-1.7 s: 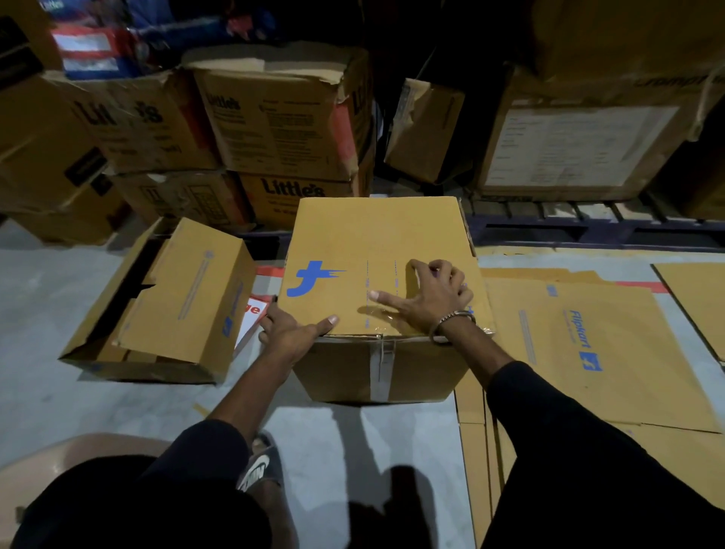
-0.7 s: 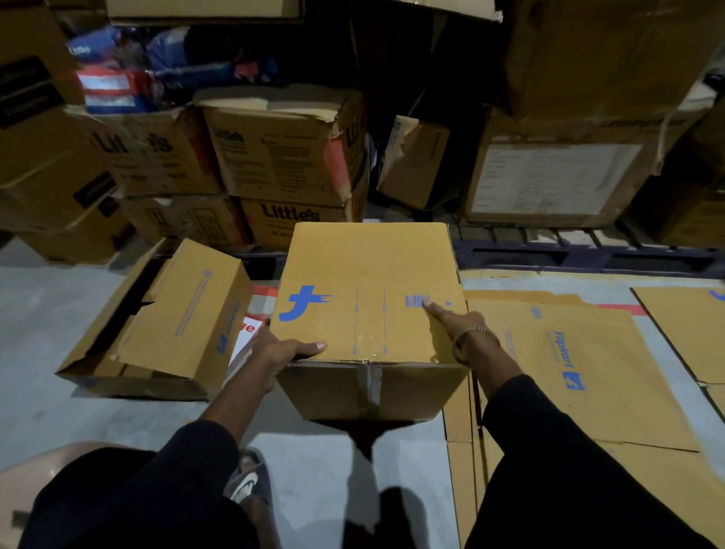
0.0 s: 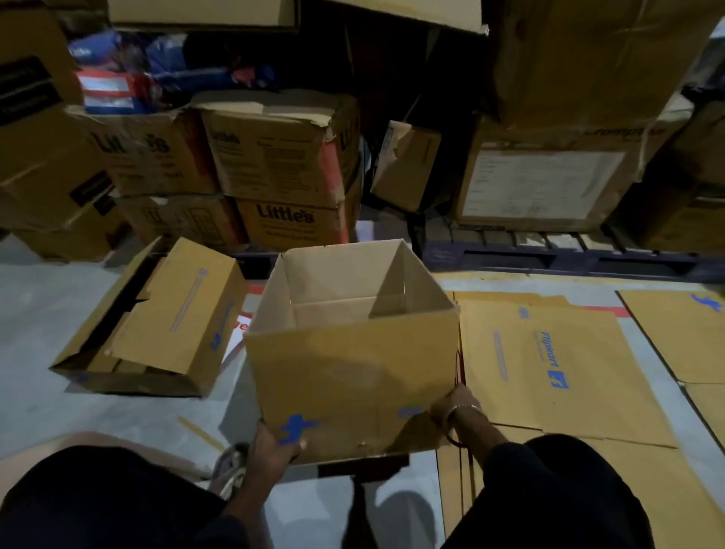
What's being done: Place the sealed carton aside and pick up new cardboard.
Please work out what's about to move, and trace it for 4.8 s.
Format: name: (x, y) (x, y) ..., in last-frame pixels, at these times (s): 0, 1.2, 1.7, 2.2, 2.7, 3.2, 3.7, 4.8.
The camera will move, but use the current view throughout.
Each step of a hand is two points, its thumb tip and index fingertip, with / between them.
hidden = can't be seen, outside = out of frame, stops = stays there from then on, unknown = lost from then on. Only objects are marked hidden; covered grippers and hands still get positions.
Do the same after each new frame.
brown Flipkart carton with taped bottom: (353, 351) (359, 356) (356, 355) (350, 357) (357, 373) (352, 379) (351, 373) (357, 378)
left hand: (306, 448)/(286, 431) (308, 431)/(328, 395) (314, 424)/(330, 394) (322, 383)/(323, 352) (315, 393)/(312, 365) (314, 392)/(312, 365) (283, 356)/(279, 325) (322, 425)/(319, 396)
right hand: (431, 404)/(440, 399) (465, 382)/(470, 380) (471, 385)/(477, 385) (394, 364)/(397, 338) (393, 296)/(398, 258) (352, 338)/(376, 289) (352, 379)/(375, 334) (371, 380)/(370, 370)

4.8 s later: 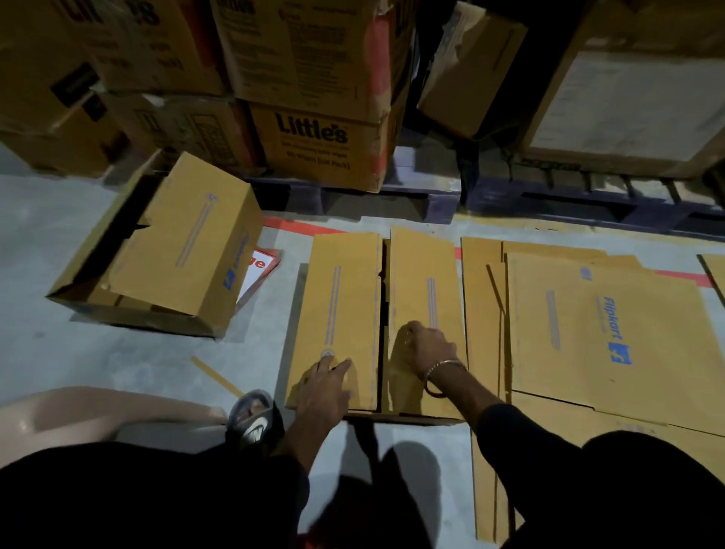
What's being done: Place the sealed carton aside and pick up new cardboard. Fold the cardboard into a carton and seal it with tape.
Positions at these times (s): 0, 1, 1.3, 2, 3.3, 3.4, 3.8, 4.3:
brown Flipkart carton with taped bottom: (379, 326) (364, 296) (259, 192) (55, 162) (113, 195) stops
brown Flipkart cardboard carton blank: (617, 396) (617, 396) (617, 396) (617, 396) (617, 396) (617, 396) (617, 396) (572, 355)
left hand: (352, 389)/(348, 356) (318, 328)/(249, 305) (165, 242)/(118, 221) outside (321, 284)/(312, 273) (368, 295)/(360, 287) (428, 389)/(427, 377) (470, 410)/(474, 391)
right hand: (412, 345)/(410, 332) (406, 338)/(464, 330) (297, 252)/(351, 246) (83, 194)/(171, 195) (356, 302)/(372, 284) (416, 330)/(427, 318) (479, 366)/(496, 363) (513, 387)/(536, 367)

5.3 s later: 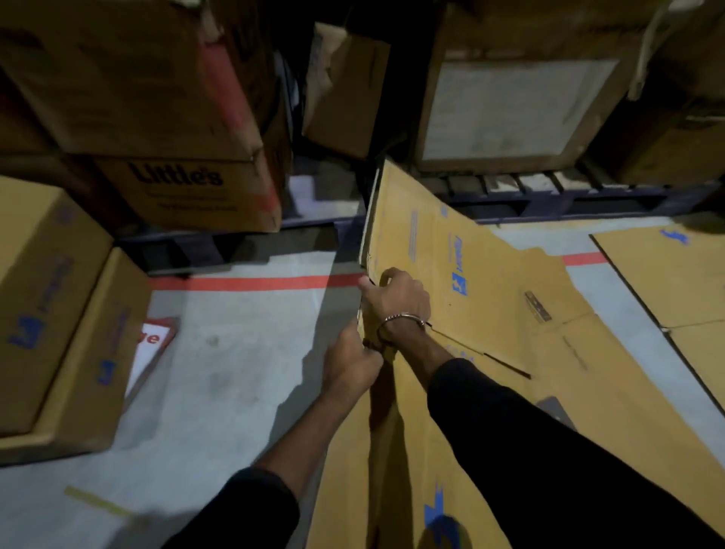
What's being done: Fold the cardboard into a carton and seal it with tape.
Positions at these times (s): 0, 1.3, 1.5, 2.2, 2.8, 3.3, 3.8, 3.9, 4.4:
brown Flipkart cardboard carton blank: (436, 340) (268, 361) (269, 371) (250, 378) (269, 457) (284, 433) (276, 356) (273, 350) (278, 356)
left hand: (375, 347)/(367, 322) (230, 277)/(247, 304) (188, 279)/(190, 303) (93, 319)/(89, 297) (26, 362)/outside (296, 507)/(275, 410) (266, 462)/(253, 384) (265, 457)/(250, 380) (260, 454)/(248, 379)
right hand: (361, 275)/(379, 285) (353, 263)/(361, 260) (402, 271)/(410, 265) (447, 336)/(461, 306) (521, 388)/(513, 351) (525, 394)/(535, 314) (365, 338)/(360, 266) (346, 290)/(339, 223) (326, 255)/(328, 163)

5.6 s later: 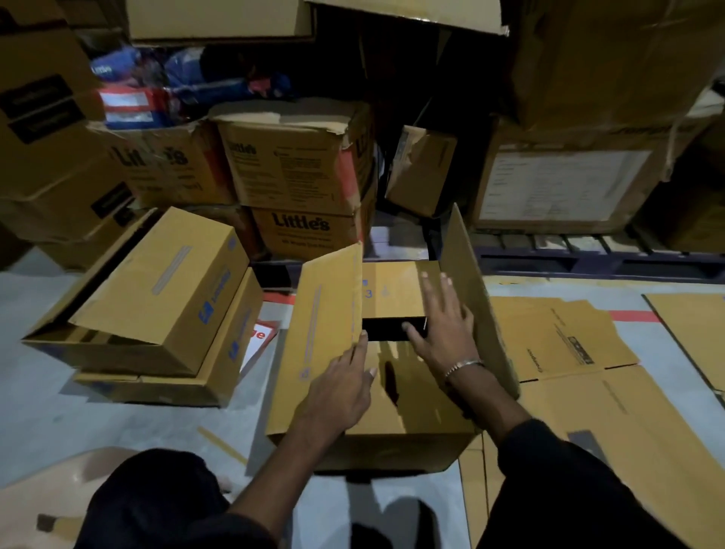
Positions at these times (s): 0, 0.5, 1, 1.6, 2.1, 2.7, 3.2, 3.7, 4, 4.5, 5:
brown Flipkart cardboard carton blank: (374, 351) (369, 364) (367, 359) (373, 373) (366, 375) (364, 377) (364, 377) (364, 377) (364, 377) (373, 356) (373, 361)
roll of clear packing tape: outside outside outside outside outside outside outside (99, 434) (254, 348) (340, 364) (368, 371)
small blade with yellow-brown handle: (60, 526) (60, 526) (60, 526) (60, 526) (60, 526) (60, 526) (37, 536) (133, 381) (324, 300) (423, 338) (411, 342)
left hand: (373, 372)/(364, 332) (364, 398)/(339, 370) (341, 392)/(274, 379) (348, 415)/(269, 401) (337, 386)/(286, 365) outside outside (113, 411)/(115, 414) (271, 320)/(272, 322) (347, 333)/(350, 336) (383, 348)/(377, 339)
right hand: (413, 325)/(437, 275) (423, 334)/(421, 334) (402, 390)/(463, 375) (408, 415)/(475, 403) (410, 396)/(459, 376) (38, 474)/(72, 442) (61, 529)/(70, 497) (130, 399)/(149, 379) (322, 316)/(338, 315) (418, 344)/(425, 363) (408, 343)/(419, 366)

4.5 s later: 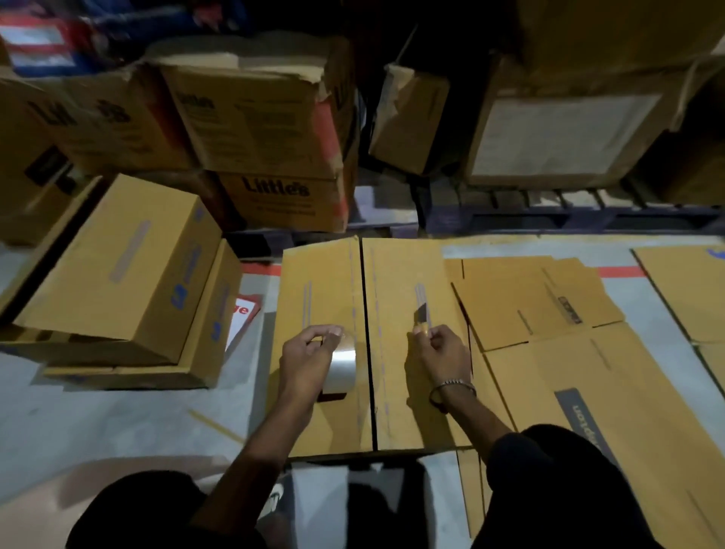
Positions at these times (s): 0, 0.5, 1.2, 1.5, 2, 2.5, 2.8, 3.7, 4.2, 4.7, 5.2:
roll of clear packing tape: (334, 362) (365, 367) (368, 356) (368, 350) (369, 344) (367, 340) (368, 341) (367, 339) (367, 339) (367, 338) (366, 324)
small blade with yellow-brown handle: (421, 323) (407, 323) (407, 329) (407, 332) stops
left hand: (339, 328)/(342, 331) (380, 341)/(373, 330) (388, 330)/(363, 309) (385, 323)/(355, 316) (378, 330)/(376, 321) (380, 330)/(379, 334) (381, 334)/(378, 335) (376, 330)/(377, 332) (377, 330)/(379, 334) (375, 328)/(375, 329) (380, 320)/(378, 322)
right hand: (415, 328)/(423, 347) (404, 325)/(415, 346) (363, 320)/(365, 325) (367, 312)/(366, 324) (358, 310)/(368, 317) (355, 283)/(362, 286) (352, 258)/(358, 262) (353, 242)/(364, 238) (374, 237)/(377, 240) (356, 246)/(366, 238) (374, 304)/(370, 263)

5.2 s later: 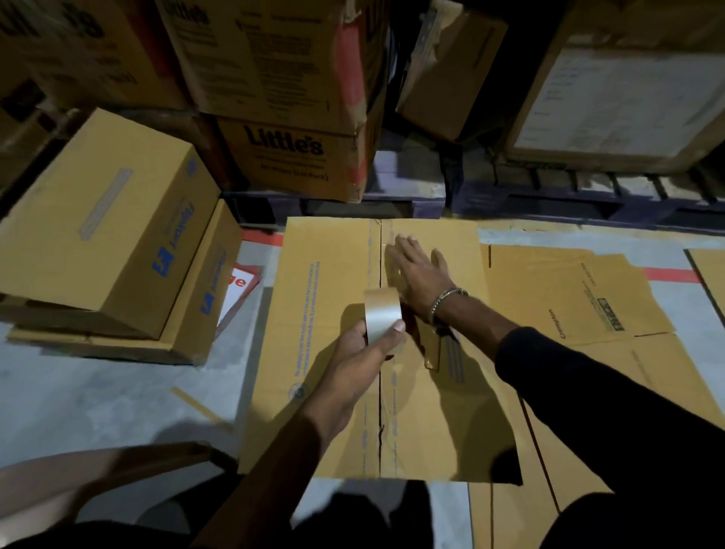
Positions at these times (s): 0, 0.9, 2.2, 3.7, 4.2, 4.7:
roll of clear packing tape: (383, 319) (380, 453) outside outside outside outside
small blade with yellow-brown handle: (433, 343) (433, 343) (433, 343) (434, 343) (442, 486) (374, 525)
left hand: (404, 319)/(398, 319) (405, 457)/(394, 442) outside (373, 515)/(362, 497) (370, 523)/(372, 525) (364, 526)/(370, 533)
right hand: (391, 292)/(391, 242) (372, 340)/(399, 272) (365, 383)/(391, 318) (428, 361)/(444, 352) (455, 474)/(419, 503) (395, 528)/(386, 513)

